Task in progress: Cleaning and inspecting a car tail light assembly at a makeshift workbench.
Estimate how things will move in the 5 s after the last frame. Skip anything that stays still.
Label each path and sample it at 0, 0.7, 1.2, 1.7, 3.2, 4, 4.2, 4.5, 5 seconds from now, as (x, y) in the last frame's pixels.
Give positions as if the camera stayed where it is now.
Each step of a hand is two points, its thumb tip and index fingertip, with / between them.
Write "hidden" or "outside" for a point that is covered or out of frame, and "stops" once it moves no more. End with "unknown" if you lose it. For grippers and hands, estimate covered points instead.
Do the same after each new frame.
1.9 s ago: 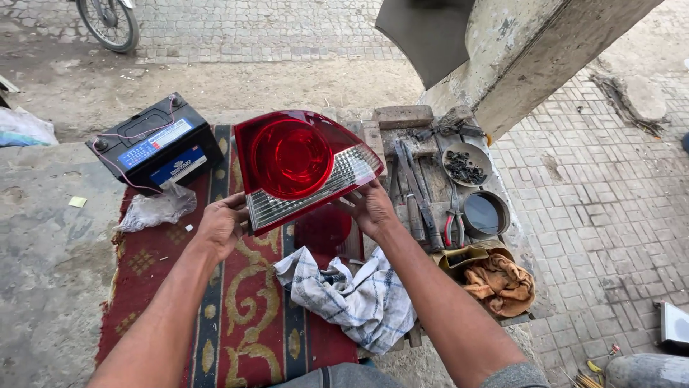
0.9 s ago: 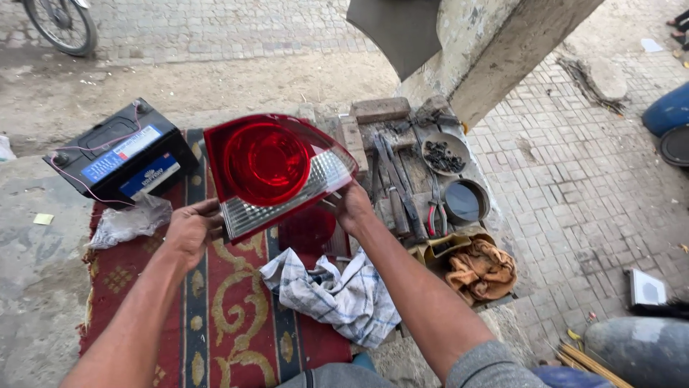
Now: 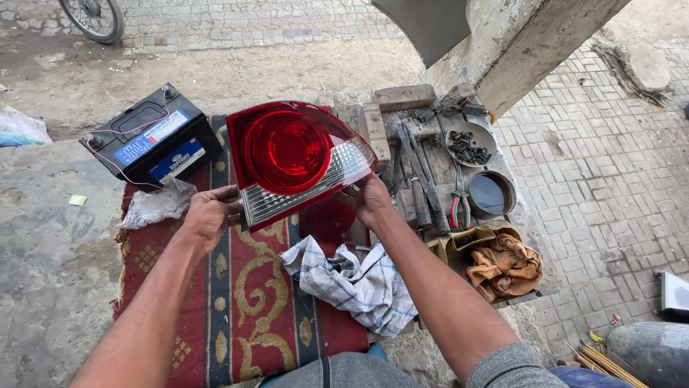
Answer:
red car tail light assembly: (294, 161) (295, 171) (292, 179) (295, 175) (287, 183) (274, 195) (273, 200) (271, 202) (277, 205)
left hand: (246, 205)/(245, 188) (239, 187)/(241, 180) (236, 164)/(247, 166) (241, 156)/(253, 164) (232, 166)/(240, 173) (211, 168)/(224, 181) (214, 166)/(223, 185) (213, 164)/(222, 184) (228, 162)/(234, 184)
right hand: (351, 167)/(354, 158) (349, 171)/(352, 165) (345, 180)/(348, 172) (347, 188)/(350, 178) (354, 199)/(351, 197) (389, 191)/(389, 204) (401, 179)/(387, 189) (390, 171)/(377, 181) (359, 174)/(354, 157)

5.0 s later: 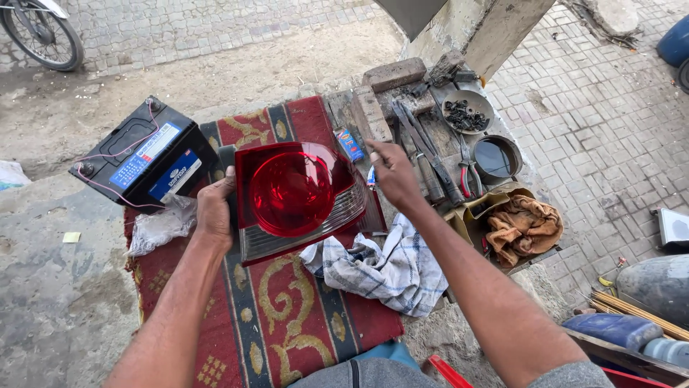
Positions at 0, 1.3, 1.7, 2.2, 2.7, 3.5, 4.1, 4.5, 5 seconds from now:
red car tail light assembly: (296, 200) (304, 203) (308, 206) (300, 205) (300, 209) (300, 205) (303, 196) (307, 193) (306, 191)
left hand: (239, 163)/(249, 186) (254, 161)/(263, 180) (255, 163)/(264, 186) (240, 170)/(252, 196) (244, 179)/(250, 203) (249, 204)/(248, 206) (256, 196)/(249, 203) (251, 193)/(249, 195) (248, 188)/(250, 190)
right hand: (373, 155)/(364, 140) (368, 148)/(362, 140) (380, 163)/(371, 148) (401, 159)/(385, 157) (397, 160)/(381, 162) (378, 216)/(372, 198) (378, 208)/(376, 192) stops

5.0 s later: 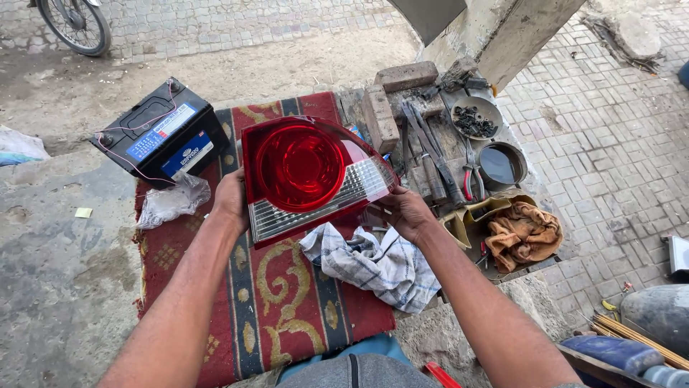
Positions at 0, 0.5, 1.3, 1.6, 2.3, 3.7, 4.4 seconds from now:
red car tail light assembly: (310, 177) (312, 177) (311, 176) (312, 172) (314, 169) (311, 185) (321, 189)
left hand: (255, 168)/(257, 171) (255, 162)/(260, 168) (253, 152)/(262, 163) (257, 157)/(261, 162) (253, 147)/(261, 160) (257, 148)/(265, 169) (273, 140)/(280, 171)
right hand: (379, 198)/(378, 182) (378, 202)/(377, 187) (380, 200)/(379, 185) (381, 193)/(381, 179) (377, 194)/(378, 180) (400, 188)/(388, 161) (386, 149)/(395, 126)

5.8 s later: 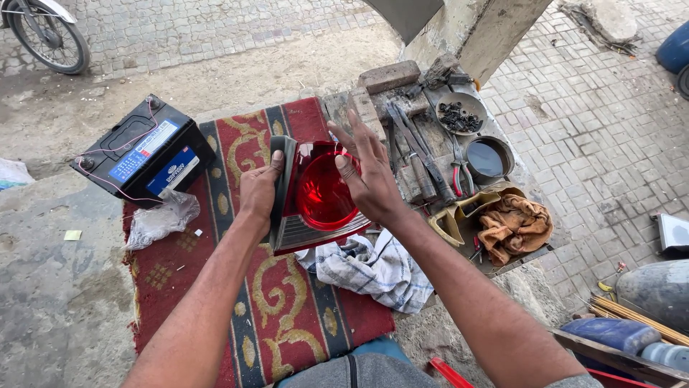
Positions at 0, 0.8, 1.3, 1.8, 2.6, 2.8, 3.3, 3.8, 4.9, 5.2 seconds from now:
red car tail light assembly: (320, 195) (321, 191) (311, 178) (307, 175) (303, 182) (301, 179) (304, 179) (318, 178) (331, 175) (331, 171)
left hand: (284, 153)/(290, 181) (273, 149)/(282, 178) (261, 153)/(265, 169) (262, 164)/(263, 170) (254, 176)/(257, 175) (256, 171)/(255, 171) (260, 173)/(258, 174) (274, 173)/(278, 174) (276, 154)/(293, 161) (278, 158)/(288, 164)
right hand: (337, 157)/(341, 114) (381, 148)/(394, 117) (364, 204)/(365, 203) (357, 198)/(358, 196) (363, 200)/(365, 197) (365, 200)/(366, 197) (352, 199)/(353, 193) (365, 197)/(363, 196) (375, 193)/(370, 186) (372, 191)/(370, 184)

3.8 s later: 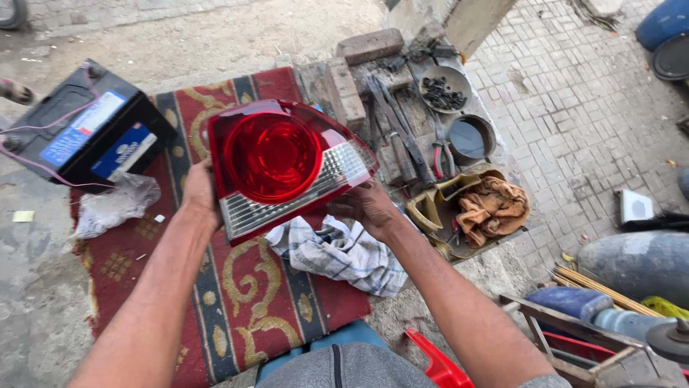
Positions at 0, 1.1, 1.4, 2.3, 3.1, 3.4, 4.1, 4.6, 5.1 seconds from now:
red car tail light assembly: (283, 166) (298, 162) (298, 157) (285, 173) (286, 189) (284, 190) (292, 192) (295, 195) (298, 191)
left hand: (232, 160)/(237, 161) (234, 139)/(254, 146) (237, 142)/(249, 149) (235, 157)/(238, 157) (225, 144)/(239, 168) (223, 145)/(233, 174) (237, 144)/(248, 174) (256, 144)/(262, 175) (243, 145)/(253, 174)
right hand: (335, 187)/(334, 185) (347, 181)/(342, 173) (344, 180)/(342, 171) (388, 151)/(385, 147) (383, 140)/(367, 145) (357, 165)/(355, 153) (342, 157)/(339, 129) (295, 167)/(298, 123) (353, 128)/(360, 111)

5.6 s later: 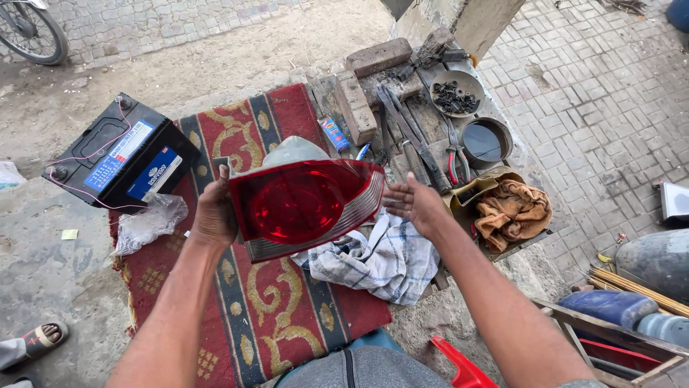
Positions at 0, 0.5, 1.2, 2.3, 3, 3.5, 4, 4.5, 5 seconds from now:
red car tail light assembly: (301, 202) (324, 187) (319, 177) (313, 166) (305, 157) (311, 168) (313, 172) (309, 176) (297, 177)
left hand: (232, 166)/(248, 184) (272, 179)/(268, 189) (248, 162)/(255, 172) (243, 133)/(269, 162) (240, 141)/(263, 159) (249, 157)/(267, 175) (255, 159)/(274, 168) (250, 171)/(272, 174) (239, 169)/(254, 175)
right hand: (412, 176)/(392, 187) (365, 208)/(360, 192) (372, 182)/(369, 167) (370, 190)/(368, 173) (370, 164)/(361, 163) (369, 164)/(367, 168) (375, 160)/(370, 168) (374, 160)/(366, 175) (361, 166)/(357, 180)

